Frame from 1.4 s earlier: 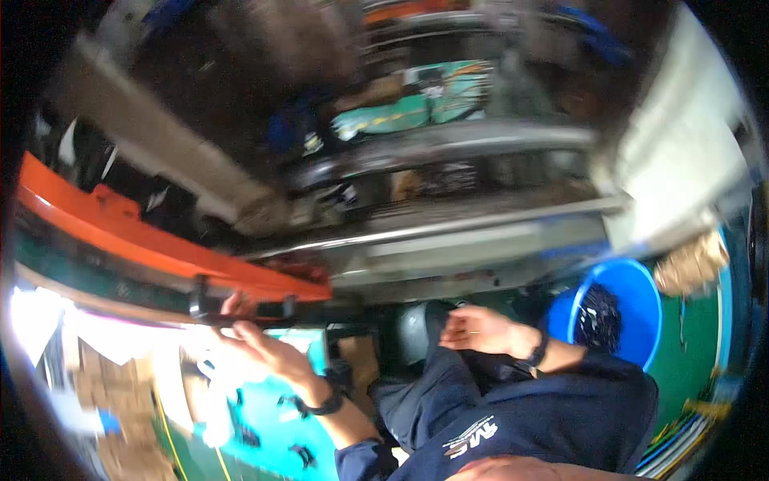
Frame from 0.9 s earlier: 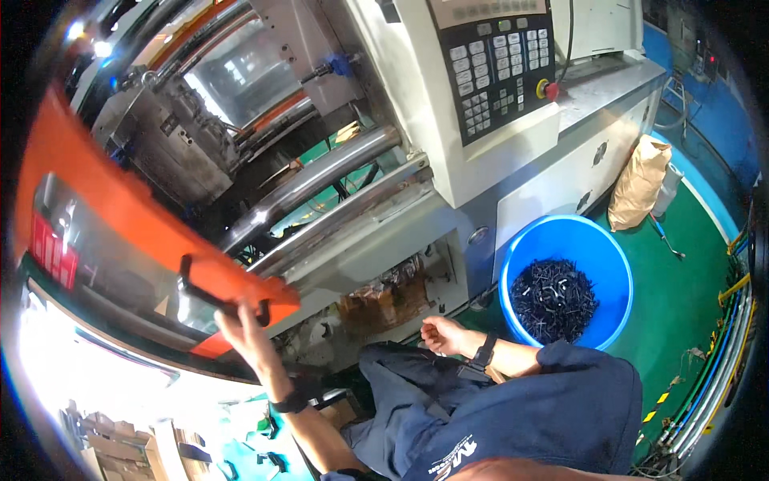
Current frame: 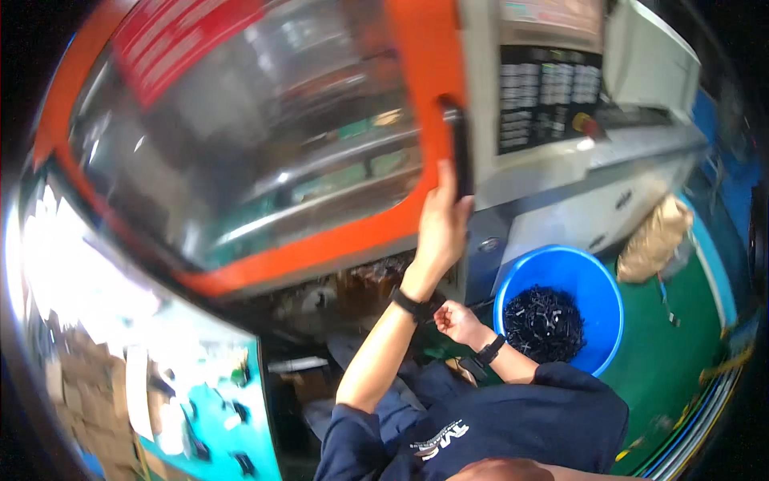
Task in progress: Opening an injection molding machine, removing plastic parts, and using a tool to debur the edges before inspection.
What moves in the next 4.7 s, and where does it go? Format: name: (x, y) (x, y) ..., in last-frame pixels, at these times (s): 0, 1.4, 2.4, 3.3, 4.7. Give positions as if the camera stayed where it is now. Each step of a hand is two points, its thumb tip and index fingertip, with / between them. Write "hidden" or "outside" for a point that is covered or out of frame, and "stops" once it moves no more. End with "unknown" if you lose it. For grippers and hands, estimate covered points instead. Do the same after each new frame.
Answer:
orange sliding machine door with window: (252, 138) (252, 231) stops
black curved plastic clamp: hidden (237, 393) (238, 436) (258, 418) (258, 417)
deburring knife with taped handle: hidden hidden (202, 381) (245, 378) (250, 378)
left hand: (467, 201)/(441, 161) (249, 398)/(245, 395) (257, 455)/(243, 449) (270, 421)/(240, 427) (266, 431)/(244, 433)
right hand: (443, 301)/(440, 309) (214, 362)/(215, 364) (204, 389)/(214, 394) (246, 397)/(244, 390) (266, 412)/(253, 399)

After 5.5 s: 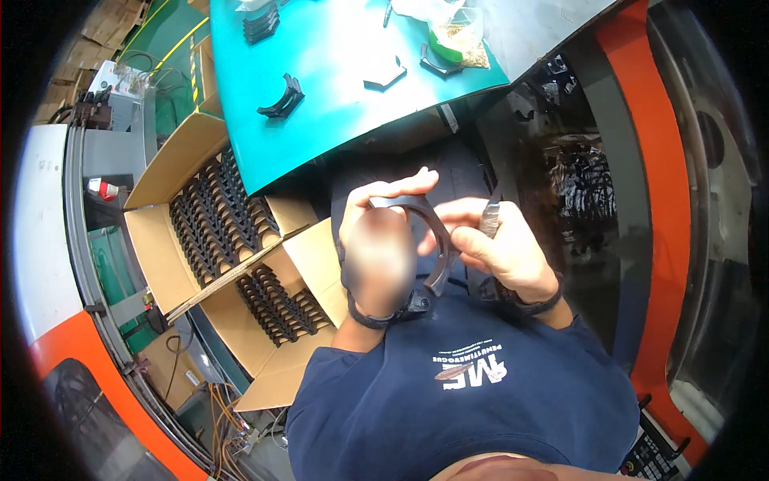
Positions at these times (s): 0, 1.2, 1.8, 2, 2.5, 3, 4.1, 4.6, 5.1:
black curved plastic clamp: (435, 228) (427, 190) (457, 204) (453, 203) (457, 192) (453, 203) (484, 281) (462, 273) (452, 280)
deburring knife with taped handle: (491, 214) (484, 201) (510, 190) (518, 193) (526, 206) (535, 220) (480, 230) (509, 216) (510, 226)
left hand: (394, 215)/(391, 184) (385, 193)/(402, 168) (446, 229)/(414, 188) (434, 222)/(392, 186) (427, 232)/(399, 233) (424, 240)/(394, 255) (448, 277)/(431, 237) (434, 239)/(432, 221) (445, 242)/(432, 222)
right hand: (453, 241)/(435, 222) (438, 221)/(436, 198) (471, 188)/(466, 184) (469, 200)/(472, 179) (472, 218)/(472, 168) (464, 232)/(471, 173) (467, 248)/(445, 282) (449, 239)/(442, 229) (450, 247)/(444, 231)

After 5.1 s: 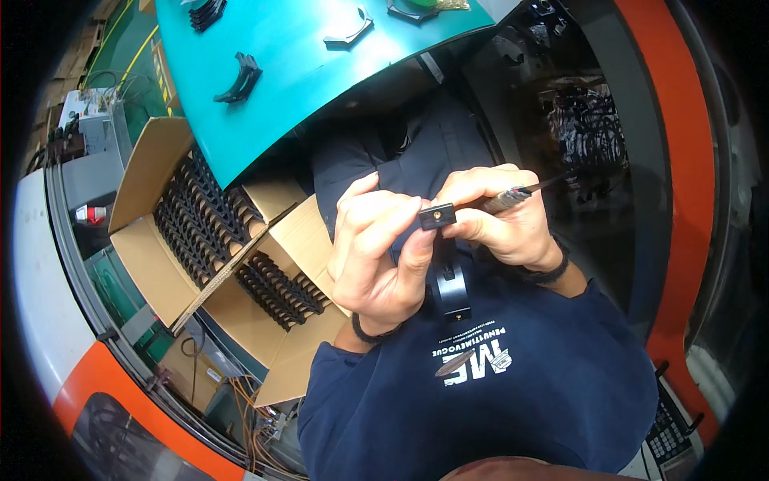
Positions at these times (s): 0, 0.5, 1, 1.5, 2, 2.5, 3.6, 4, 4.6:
black curved plastic clamp: (448, 271) (476, 260) (479, 252) (459, 204) (444, 197) (445, 197) (446, 197) (447, 196) (441, 224)
deburring knife with taped handle: (514, 196) (480, 189) (467, 191) (464, 238) (513, 150) (521, 165) (517, 168) (518, 168) (503, 200)
left hand: (434, 224)/(414, 204) (447, 235)/(431, 207) (444, 246)/(415, 196) (420, 225)/(383, 189) (401, 210)/(372, 177) (408, 212)/(370, 171) (405, 204)/(376, 172) (406, 201)/(377, 170) (380, 194)/(383, 168)
right hand: (442, 229)/(432, 210) (442, 221)/(440, 242) (442, 223)/(442, 261) (484, 130)/(434, 181) (482, 147)/(454, 166) (486, 172)/(464, 166) (469, 187)/(484, 194) (469, 188)/(485, 193) (454, 247)/(466, 230)

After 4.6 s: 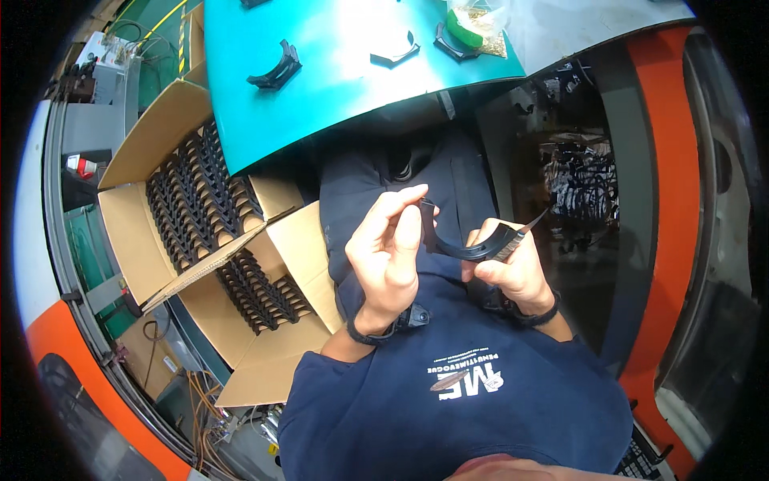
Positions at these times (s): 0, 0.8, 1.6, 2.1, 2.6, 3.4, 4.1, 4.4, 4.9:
black curved plastic clamp: (463, 250) (461, 248) (468, 219) (471, 207) (465, 201) (432, 168) hidden hidden hidden
black curved plastic clamp: (395, 55) (395, 55) (395, 55) (395, 55) (395, 55) (395, 55) (432, 109) (477, 213) (478, 228)
deburring knife with taped handle: (518, 237) (517, 233) (537, 218) (543, 218) (537, 213) (459, 187) (509, 153) (547, 193) (552, 211)
left hand: (414, 212)/(419, 189) (411, 211)/(415, 188) (436, 224)/(415, 183) (438, 227)/(423, 184) (433, 218)/(419, 179) (373, 98)/(364, 86) (429, 125)/(430, 114) (450, 218)/(447, 179) (457, 240)/(417, 171)
right hand: (467, 273)/(479, 260) (472, 265)/(482, 258) (483, 224)/(490, 180) (485, 221)/(496, 179) (479, 219)/(486, 187) (445, 162)/(446, 168) (476, 155)/(471, 132) (489, 212)/(486, 153) (502, 223)/(502, 159)

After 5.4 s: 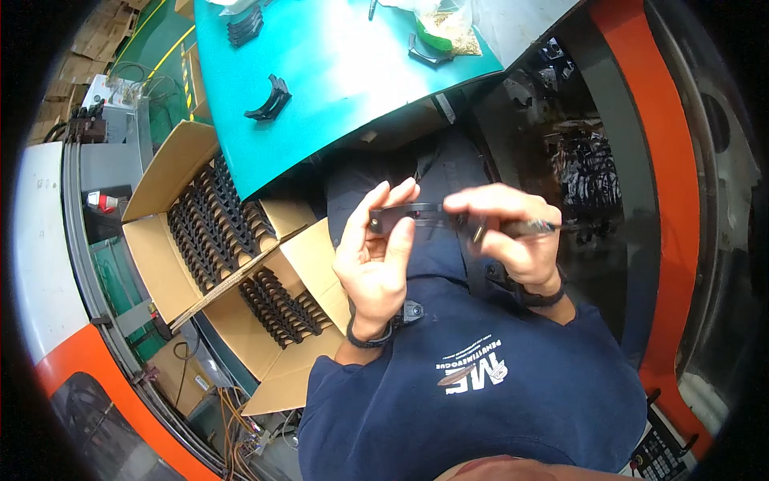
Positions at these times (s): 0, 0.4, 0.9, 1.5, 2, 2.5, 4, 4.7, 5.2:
black curved plastic clamp: (423, 215) (430, 235) (416, 233) (424, 261) (441, 225) (433, 215) (413, 208) (380, 235) (374, 234)
deburring knife with taped handle: (532, 227) (488, 206) (490, 228) (496, 228) (511, 213) (524, 201) (490, 230) (445, 218) (441, 216)
left hand: (411, 225)/(387, 186) (414, 229)/(402, 199) (423, 227)/(399, 181) (374, 234)/(400, 214) (414, 245)/(402, 214) (424, 247)/(391, 206) (452, 232)/(446, 206) (403, 236)/(399, 226) (409, 226)/(396, 227)
right hand: (475, 240)/(467, 199) (450, 237)/(428, 225) (443, 268)/(429, 228) (447, 248)/(441, 238) (462, 223)/(459, 212) (465, 219)/(463, 189) (444, 229)/(444, 203) (445, 227)/(452, 192) (438, 226)/(447, 195)

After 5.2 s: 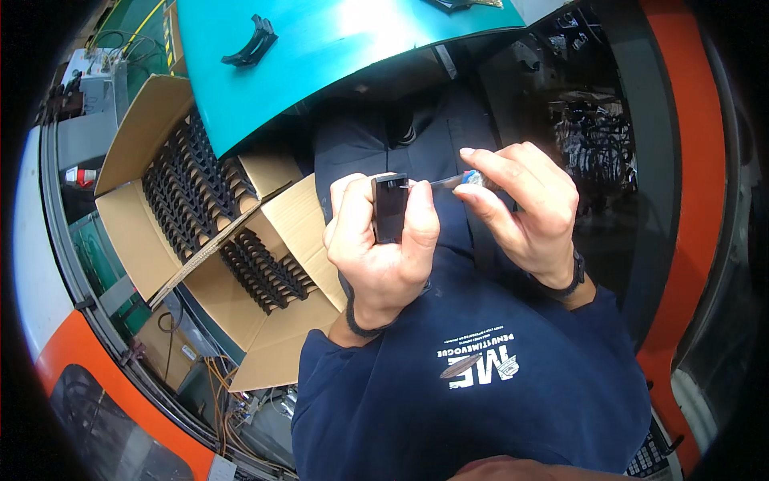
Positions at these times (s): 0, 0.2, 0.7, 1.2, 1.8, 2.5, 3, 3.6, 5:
black curved plastic clamp: (389, 207) (390, 207) (393, 206) (382, 206) (456, 184) (454, 177) (454, 160) (426, 202) (441, 185)
deburring knife with taped handle: (464, 180) (464, 180) (466, 179) (483, 163) (520, 154) (519, 153) (521, 142) (518, 143) (527, 145)
left hand: (423, 190)/(406, 190) (426, 189)/(407, 188) (430, 187)/(409, 190) (394, 184)/(397, 190) (444, 211)/(442, 174) (436, 210)/(438, 189) (437, 192)/(443, 164) (423, 227)/(355, 171) (430, 203)/(393, 160)
right hand: (458, 193)/(473, 155) (458, 191)/(473, 156) (462, 191)/(478, 156) (474, 175)/(482, 151) (453, 180)/(448, 147) (451, 183)/(448, 144) (455, 165)/(451, 124) (455, 168)/(446, 131) (482, 147)/(466, 124)

